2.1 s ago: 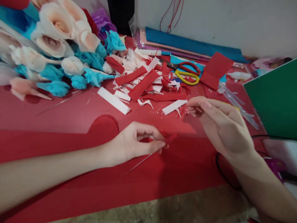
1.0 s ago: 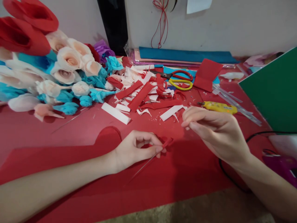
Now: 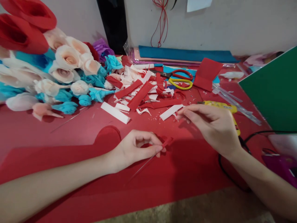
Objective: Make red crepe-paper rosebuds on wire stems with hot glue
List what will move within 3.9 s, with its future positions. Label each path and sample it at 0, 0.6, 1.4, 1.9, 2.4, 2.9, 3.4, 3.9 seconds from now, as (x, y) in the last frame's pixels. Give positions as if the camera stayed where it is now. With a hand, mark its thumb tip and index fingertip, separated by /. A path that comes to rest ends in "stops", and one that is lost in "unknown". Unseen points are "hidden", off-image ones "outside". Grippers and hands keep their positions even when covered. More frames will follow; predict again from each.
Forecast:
wire stem with red paper bud: (155, 155) (155, 154) (165, 156) (203, 152) (189, 146) (191, 138) (185, 146) (203, 136)
left hand: (163, 149)/(161, 154) (163, 147)/(162, 153) (169, 148)/(171, 154) (220, 162)/(249, 153) (199, 89)/(194, 95) (177, 100)/(173, 112) (193, 142)/(196, 145) (199, 141)/(203, 156)
right hand: (185, 111)/(180, 117) (183, 114)/(178, 111) (173, 138)/(170, 146) (179, 122)/(182, 127) (165, 113)/(161, 106) (211, 101)/(197, 110) (205, 134)/(194, 137) (200, 152)/(194, 161)

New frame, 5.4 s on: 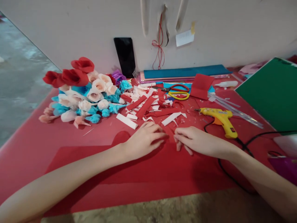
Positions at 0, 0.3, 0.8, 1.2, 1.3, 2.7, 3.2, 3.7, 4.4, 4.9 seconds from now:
wire stem with red paper bud: (171, 134) (171, 135) (172, 137) (170, 136) (169, 136) (181, 136) (177, 139) stops
red crepe-paper petal: (166, 134) (166, 134) (166, 136) (167, 129) (167, 131) (167, 127) (175, 136) (176, 136) stops
left hand: (163, 141)/(169, 139) (166, 143)/(168, 144) (165, 136)/(165, 139) (164, 128)/(165, 121) (163, 129)/(167, 121) (168, 129)/(169, 132) (171, 138)/(174, 143) (174, 143)/(176, 142) (175, 142)/(178, 143) (170, 135)/(175, 148)
right hand: (174, 136)/(178, 145) (175, 136)/(178, 146) (175, 136)/(177, 145) (173, 140)/(177, 149) (174, 142)/(177, 152) (179, 141)/(177, 152) (177, 148)/(176, 155) (176, 147)/(176, 152) (176, 148)/(180, 157) (174, 147)/(175, 157)

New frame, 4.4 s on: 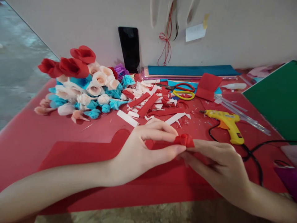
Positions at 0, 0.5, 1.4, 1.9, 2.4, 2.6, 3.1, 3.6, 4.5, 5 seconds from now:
wire stem with red paper bud: (185, 144) (185, 143) (188, 153) (188, 151) (188, 150) (188, 150) (188, 149) (188, 150) (184, 153) (182, 150)
red crepe-paper petal: (184, 141) (186, 141) (191, 150) (190, 148) (191, 148) (191, 148) (191, 147) (194, 152) (187, 152) (186, 148)
left hand: (184, 148)/(186, 149) (178, 140)/(183, 154) (182, 157)/(194, 155) (183, 149)/(193, 157) (182, 152)/(187, 150) (183, 155)/(186, 152) (182, 150)/(186, 153) (183, 150)/(190, 162) (179, 160)/(180, 166) (178, 155)/(182, 160)
right hand: (183, 154)/(187, 164) (181, 152)/(181, 164) (182, 164)/(179, 176) (176, 160)/(175, 170) (178, 163)/(177, 173) (178, 163)/(177, 171) (177, 164)/(177, 171) (180, 164)/(178, 171) (186, 157)/(184, 154) (185, 151)/(184, 152)

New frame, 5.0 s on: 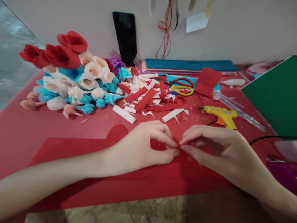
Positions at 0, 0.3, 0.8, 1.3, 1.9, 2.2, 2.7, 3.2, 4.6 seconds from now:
wire stem with red paper bud: (180, 146) (180, 143) (176, 148) (183, 123) (151, 128) (149, 131) stops
red crepe-paper petal: (184, 144) (184, 142) (180, 146) (184, 127) (185, 135) (182, 136) stops
left hand: (175, 151)/(179, 156) (175, 147)/(181, 148) (170, 152)/(174, 154) (171, 156)/(192, 164) (175, 134)/(180, 132) (177, 138)/(181, 132) (175, 134)/(178, 131) (175, 134)/(179, 130) (172, 135)/(180, 139)
right hand: (183, 147)/(182, 148) (185, 143)/(185, 145) (183, 149)/(179, 150) (189, 124)/(189, 126) (185, 133)/(185, 132) (183, 135)/(183, 135) (181, 141)/(181, 133) (182, 139)/(182, 134) (184, 137)/(185, 138)

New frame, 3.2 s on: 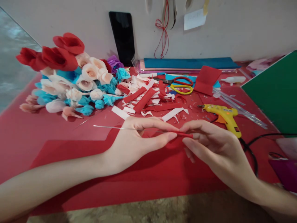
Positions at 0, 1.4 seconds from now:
left hand: (174, 135)/(177, 130) (170, 135)/(179, 140)

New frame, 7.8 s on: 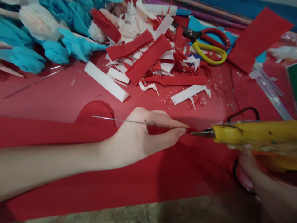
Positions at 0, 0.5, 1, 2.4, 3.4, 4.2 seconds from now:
wire stem with red paper bud: (144, 123) (145, 123) (149, 125) (151, 126) (151, 127) (153, 125)
red crepe-paper petal: (189, 136) (192, 135) (192, 139) (194, 143) (192, 149) (189, 151)
left hand: (182, 133)/(190, 135) (183, 131)/(190, 131) (182, 133)/(189, 136) (185, 138)/(192, 143) (184, 143)/(192, 147) (183, 141)/(191, 146)

